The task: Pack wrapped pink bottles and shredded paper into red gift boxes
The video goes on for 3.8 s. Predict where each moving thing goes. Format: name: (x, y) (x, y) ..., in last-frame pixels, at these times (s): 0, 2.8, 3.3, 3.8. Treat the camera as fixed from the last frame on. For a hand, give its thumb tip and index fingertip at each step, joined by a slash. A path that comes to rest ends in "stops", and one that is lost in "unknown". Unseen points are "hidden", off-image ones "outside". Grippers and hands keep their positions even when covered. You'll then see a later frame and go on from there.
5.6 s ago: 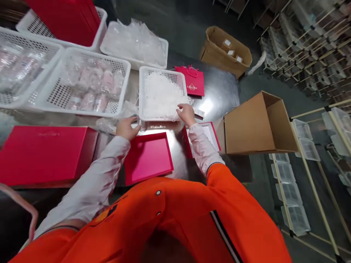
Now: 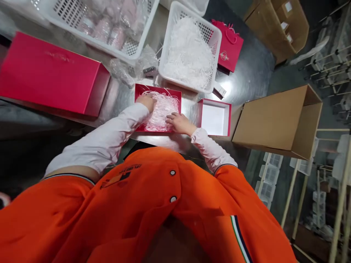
red gift box base: (158, 110) (166, 121) (163, 116) (158, 109)
bunch of white shredded paper: (159, 112) (155, 97) stops
right hand: (173, 125)/(169, 123) (182, 113)/(184, 119) (184, 109)/(183, 114) (178, 117)/(178, 117)

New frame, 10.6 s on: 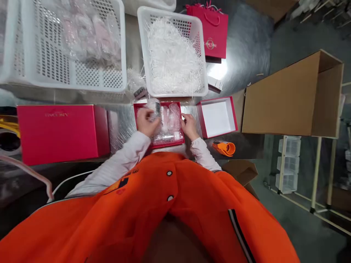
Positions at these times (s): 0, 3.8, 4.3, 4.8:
right hand: (181, 119)/(179, 115) (180, 128)/(179, 122) (174, 119)/(174, 118) (168, 117)/(168, 104)

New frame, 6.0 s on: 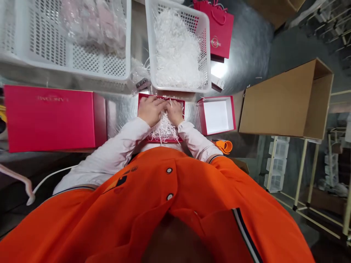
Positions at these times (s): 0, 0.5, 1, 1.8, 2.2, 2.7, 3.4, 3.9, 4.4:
red gift box base: (161, 119) (161, 119) (161, 119) (161, 119) (161, 119) (161, 120) (161, 119) (162, 120) (166, 125)
bunch of white shredded paper: (163, 123) (163, 118) (161, 114) (162, 115) (163, 115) (160, 115) (164, 114) (163, 115) (170, 121)
left hand: (163, 110)/(167, 105) (163, 120)/(153, 104) (163, 118)/(152, 99) (157, 125)/(157, 114) (153, 123)/(156, 116) (137, 98)/(141, 93) (152, 116)/(148, 106) (142, 121)/(144, 115) (166, 118)/(166, 109)
right hand: (166, 107)/(164, 104) (167, 108)/(165, 104) (163, 125)/(163, 110) (171, 101)/(161, 96) (179, 110)/(178, 112) (186, 114)/(179, 107) (185, 129)/(183, 121) (183, 133)/(181, 123) (200, 117)/(199, 110)

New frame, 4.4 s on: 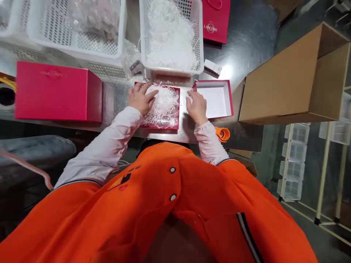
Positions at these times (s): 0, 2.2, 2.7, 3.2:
red gift box lid with white lining: (213, 99) (156, 104) (157, 105) (158, 106)
left hand: (155, 99)/(156, 91) (134, 99)/(135, 100) unknown
right hand: (190, 98)/(190, 93) (180, 114)/(176, 112) unknown

